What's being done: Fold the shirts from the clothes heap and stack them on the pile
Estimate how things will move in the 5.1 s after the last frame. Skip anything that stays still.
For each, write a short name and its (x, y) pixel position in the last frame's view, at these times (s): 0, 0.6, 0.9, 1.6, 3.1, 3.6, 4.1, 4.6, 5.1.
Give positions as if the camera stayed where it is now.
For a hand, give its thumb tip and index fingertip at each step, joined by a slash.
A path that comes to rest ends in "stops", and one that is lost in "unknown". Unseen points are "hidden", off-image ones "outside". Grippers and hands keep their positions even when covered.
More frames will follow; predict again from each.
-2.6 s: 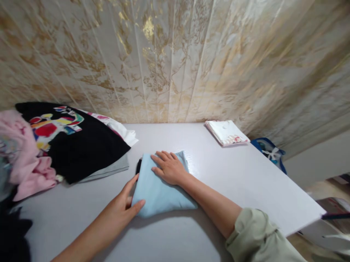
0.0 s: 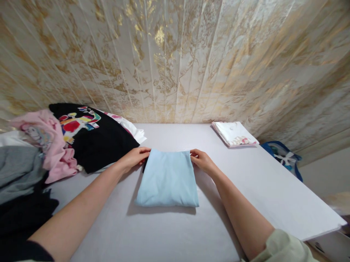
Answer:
left hand: (153, 155)/(154, 153) (154, 152)/(155, 154) (152, 148)/(154, 149) (152, 146)/(153, 146) (153, 151)/(157, 151) (152, 149)/(154, 147) (150, 148)/(153, 147) stops
right hand: (190, 157)/(188, 156) (188, 157)/(187, 159) (191, 155)/(188, 155) (189, 153)/(187, 155) (189, 150)/(187, 146) (185, 149)/(182, 147) (185, 149)/(182, 149) (170, 153)/(167, 146) (164, 179)/(157, 177)

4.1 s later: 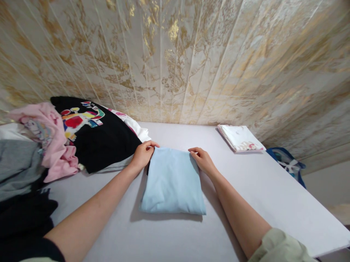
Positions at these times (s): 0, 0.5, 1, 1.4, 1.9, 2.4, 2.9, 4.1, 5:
light blue polo shirt: (173, 181) (172, 182) (173, 183) (172, 185) (172, 184) (173, 189) (174, 180) (177, 170) (177, 170)
left hand: (155, 149)/(159, 148) (156, 150)/(159, 149) (154, 149)/(157, 148) (162, 151)/(156, 152) (160, 154)/(158, 154) (159, 166)/(154, 149) (160, 160)/(157, 146) (160, 156)/(159, 148) (160, 162)/(168, 164)
right hand: (192, 153)/(188, 152) (177, 156)/(174, 148) (172, 184)/(164, 181) (191, 153)/(190, 150) (190, 159)/(193, 161) (192, 168)/(195, 172) (193, 163)/(196, 167) (195, 160)/(198, 159) (167, 180)/(159, 179)

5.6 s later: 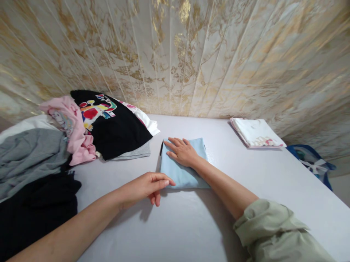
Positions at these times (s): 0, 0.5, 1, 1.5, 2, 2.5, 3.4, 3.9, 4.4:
left hand: (170, 181)/(173, 187) (164, 184)/(168, 179) (190, 196)/(195, 180) (205, 203)/(207, 179) (219, 226)/(222, 198) (188, 186)/(184, 165) (172, 150)/(168, 140) (166, 145)/(163, 146) unknown
right hand: (167, 153)/(164, 142) (167, 153)/(165, 142) (168, 152)/(165, 142) (173, 139)/(166, 141) (174, 139)/(167, 140) (174, 147)/(171, 140) (190, 149)/(194, 140) (184, 154)/(181, 147) (174, 153)/(177, 148)

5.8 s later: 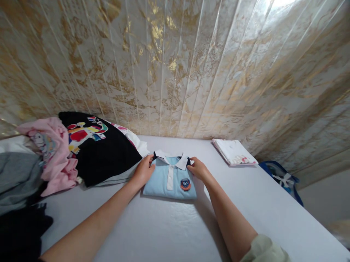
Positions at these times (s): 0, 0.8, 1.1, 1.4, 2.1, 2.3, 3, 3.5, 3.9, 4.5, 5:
left hand: (155, 164)/(156, 157) (152, 161)/(152, 156) (155, 158)/(154, 158) (159, 155)/(158, 152) (158, 153)/(158, 153) (161, 154)/(159, 155) (158, 155)/(158, 155) (153, 156)/(155, 153) (153, 157)/(153, 155) (159, 156)/(158, 151) (187, 159)/(186, 154)
right hand: (189, 167)/(190, 161) (183, 167)/(187, 159) (187, 165)/(188, 158) (186, 163)/(186, 155) (164, 150)/(169, 153) (164, 150)/(168, 152) (162, 152)/(164, 155) (160, 161)/(157, 153) (155, 162)/(160, 152) (197, 161)/(194, 159) (192, 164)/(189, 158)

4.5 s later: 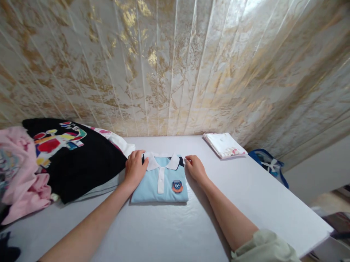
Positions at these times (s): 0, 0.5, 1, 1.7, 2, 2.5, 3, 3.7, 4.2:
left hand: (147, 158)/(146, 153) (178, 157)/(177, 152) (178, 156)/(178, 150) (176, 153)/(177, 148) (176, 153)/(176, 148) (176, 155)/(178, 149) (176, 157)/(179, 150) (176, 158)/(180, 152) (178, 155)/(177, 148)
right hand: (188, 159)/(185, 157) (183, 161)/(180, 156) (183, 159)/(180, 158) (183, 157)/(181, 155) (183, 157)/(183, 154) (182, 157)/(181, 154) (182, 158)/(180, 154) (183, 159)/(182, 153) (180, 159)/(179, 155)

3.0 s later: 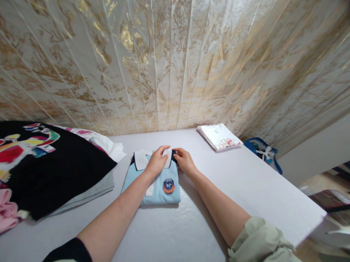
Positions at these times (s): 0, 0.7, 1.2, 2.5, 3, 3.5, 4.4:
right hand: (174, 155)/(171, 151) (176, 156)/(174, 150) (172, 156)/(170, 152) (171, 156)/(174, 155) (177, 153)/(176, 152) (169, 159)/(169, 160) (171, 155)/(174, 159)

